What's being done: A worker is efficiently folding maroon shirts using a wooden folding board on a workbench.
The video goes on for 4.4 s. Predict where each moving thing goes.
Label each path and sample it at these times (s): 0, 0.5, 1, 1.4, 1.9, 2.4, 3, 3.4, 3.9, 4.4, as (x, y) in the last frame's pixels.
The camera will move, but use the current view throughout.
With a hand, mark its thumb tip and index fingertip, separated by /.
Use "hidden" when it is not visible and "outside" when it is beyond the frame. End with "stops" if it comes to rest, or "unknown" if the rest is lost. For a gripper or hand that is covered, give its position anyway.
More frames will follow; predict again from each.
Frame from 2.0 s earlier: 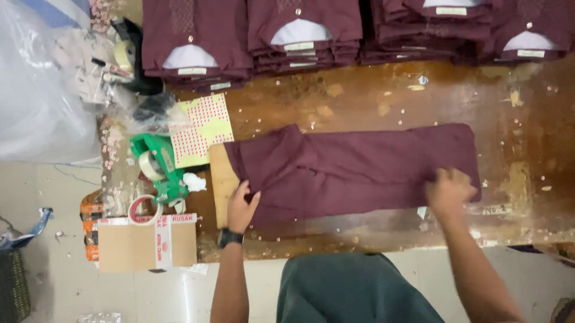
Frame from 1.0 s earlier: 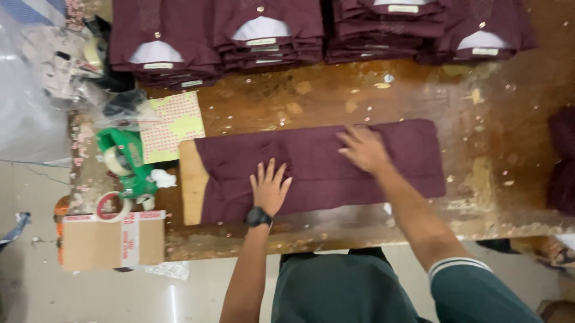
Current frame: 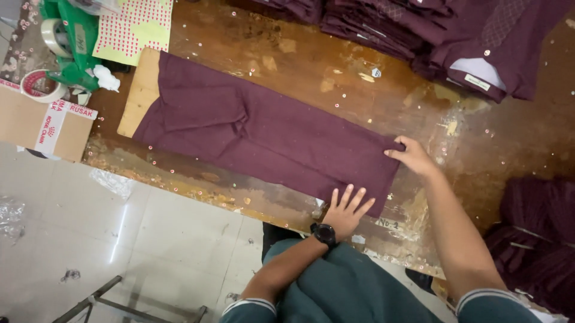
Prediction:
maroon shirt: (268, 135) (245, 128) (234, 123) (201, 111) (185, 111) (167, 88) (210, 114) (217, 117) (221, 117) (207, 122)
wooden folding board: (141, 92) (141, 92) (141, 92) (141, 92) (141, 92) (173, 104) (250, 161) (266, 149) (348, 146) (334, 118)
left hand: (355, 213)/(374, 200) (313, 189)/(310, 189) (295, 192)/(282, 176) (222, 148)/(228, 153) (143, 139)/(148, 143) (134, 167)/(133, 156) (202, 173)/(196, 170) (222, 175)/(215, 174) (208, 167)/(215, 170) (192, 163)/(191, 164)
right hand: (386, 154)/(390, 149) (335, 122)/(342, 98) (326, 160)/(314, 154) (225, 113)/(231, 110) (138, 67)/(132, 53) (185, 59)/(186, 41) (267, 121)/(265, 108) (267, 155)/(268, 156) (378, 186)/(375, 188) (227, 104)/(244, 91)

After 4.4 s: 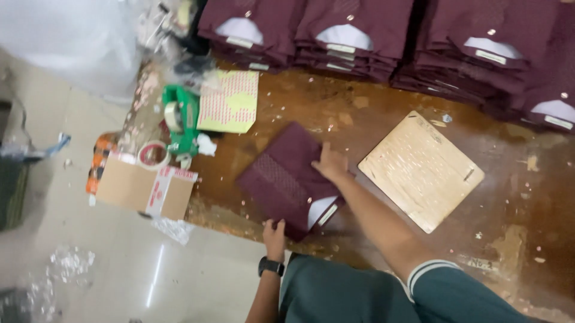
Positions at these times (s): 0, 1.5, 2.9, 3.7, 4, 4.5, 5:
maroon shirt: (289, 179) (514, 38) stops
maroon shirt: hidden hidden outside outside outside outside (560, 286)
wooden folding board: (420, 171) (421, 171) hidden hidden (412, 156) stops
left hand: (282, 220)/(279, 220) (372, 204)/(377, 191) outside outside outside outside (340, 253)/(337, 261)
right hand: (312, 163)/(325, 150) (414, 204)/(413, 192) outside outside outside outside outside

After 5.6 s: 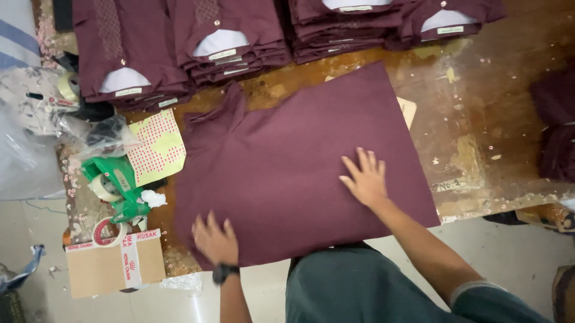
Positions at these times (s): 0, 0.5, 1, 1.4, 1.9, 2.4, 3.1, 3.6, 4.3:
maroon shirt: (301, 170) (307, 165) (301, 166) (297, 174) (297, 174) (297, 174) (311, 167) (310, 166) (306, 151)
wooden folding board: (406, 111) (406, 111) (406, 111) (457, 110) (351, 92) (223, 197) (186, 200) stops
left hand: (225, 221)/(210, 212) (270, 166)/(263, 153) (317, 168)/(311, 150) (288, 160)/(287, 148) (207, 242)/(199, 232) (185, 234)/(175, 227) (244, 271)/(239, 259) (204, 242)/(195, 236) (262, 198)/(261, 184)
right hand: (341, 177)/(345, 157) (397, 142)/(406, 133) (392, 122)/(398, 125) (476, 147)/(485, 141) (337, 149)/(339, 147) (272, 203)/(272, 188) (408, 228)/(393, 222) (441, 192)/(442, 195) (378, 177)/(390, 167)

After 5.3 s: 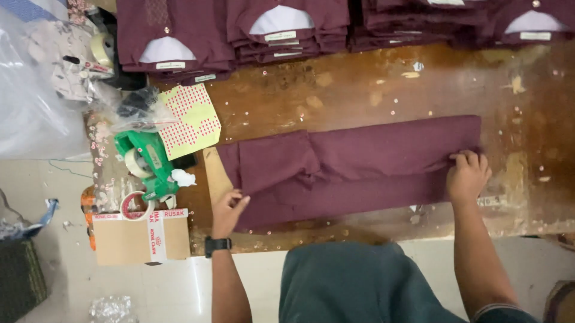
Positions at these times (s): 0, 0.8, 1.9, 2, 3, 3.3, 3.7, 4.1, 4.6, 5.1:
maroon shirt: (350, 172) (353, 176) (316, 177) (314, 178) (274, 178) (264, 186) (259, 189) (282, 195) (290, 194) (289, 188)
wooden folding board: (216, 175) (216, 175) (216, 175) (216, 175) (216, 175) (216, 175) (216, 183) (335, 206) (341, 185) (406, 134)
left hand: (248, 198)/(244, 197) (318, 195)/(307, 178) (375, 205)/(367, 203) (369, 206)/(362, 203) (302, 206)/(313, 206) (252, 223)/(257, 217) (231, 232)/(233, 232) (300, 249)/(298, 247) (305, 244)/(301, 244) (302, 235)/(300, 236)
right hand: (456, 168)/(452, 159) (412, 182)/(417, 161) (409, 162)/(395, 155) (415, 173)/(397, 173) (268, 178)/(276, 173) (209, 198)/(205, 191) (240, 159)/(242, 144) (324, 150)/(311, 152) (351, 191)/(352, 191) (458, 164)/(460, 163)

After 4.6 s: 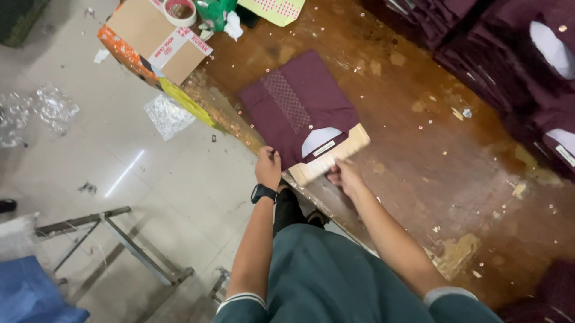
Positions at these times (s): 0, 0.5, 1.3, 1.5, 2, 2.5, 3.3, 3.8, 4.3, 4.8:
maroon shirt: (299, 108) (300, 109) (315, 102) (368, 114) outside outside stops
wooden folding board: (331, 155) (411, 161) (424, 151) stops
left hand: (274, 153)/(270, 151) (275, 150)/(272, 151) (281, 99)/(291, 82) (337, 97)/(355, 85) outside (492, 9)/outside (326, 250)/(337, 259) outside outside outside
right hand: (337, 159)/(336, 162) (430, 206)/(431, 208) (338, 118)/(340, 116) (384, 126)/(386, 130) outside (562, 119)/outside (320, 258)/(329, 260) outside outside outside

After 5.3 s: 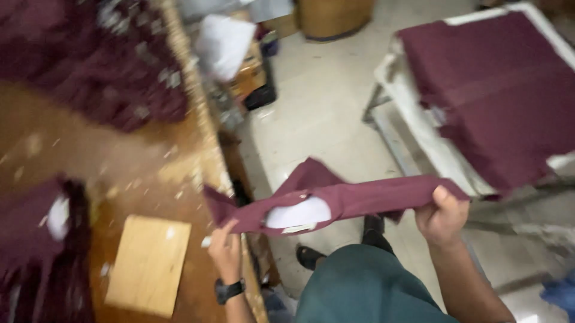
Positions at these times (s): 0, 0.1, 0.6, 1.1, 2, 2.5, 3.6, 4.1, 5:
maroon shirt: (332, 199) (329, 202) (298, 150) (167, 259) (215, 308) (210, 310) (189, 311) (191, 302) (191, 302)
wooden folding board: (148, 265) (148, 265) (148, 265) (148, 265) (148, 265) (148, 265) (148, 265) (135, 210) outside
left hand: (232, 234)/(236, 222) (227, 256)/(228, 249) (250, 271)/(254, 278) outside outside outside (134, 286)/(121, 292) (156, 291)/(142, 299) outside
right hand: (439, 189)/(437, 191) (410, 178)/(405, 185) (248, 85)/(249, 89) outside (189, 283)/(177, 275) (162, 248)/(154, 244) (156, 214)/(162, 214) (161, 197)/(157, 195) outside

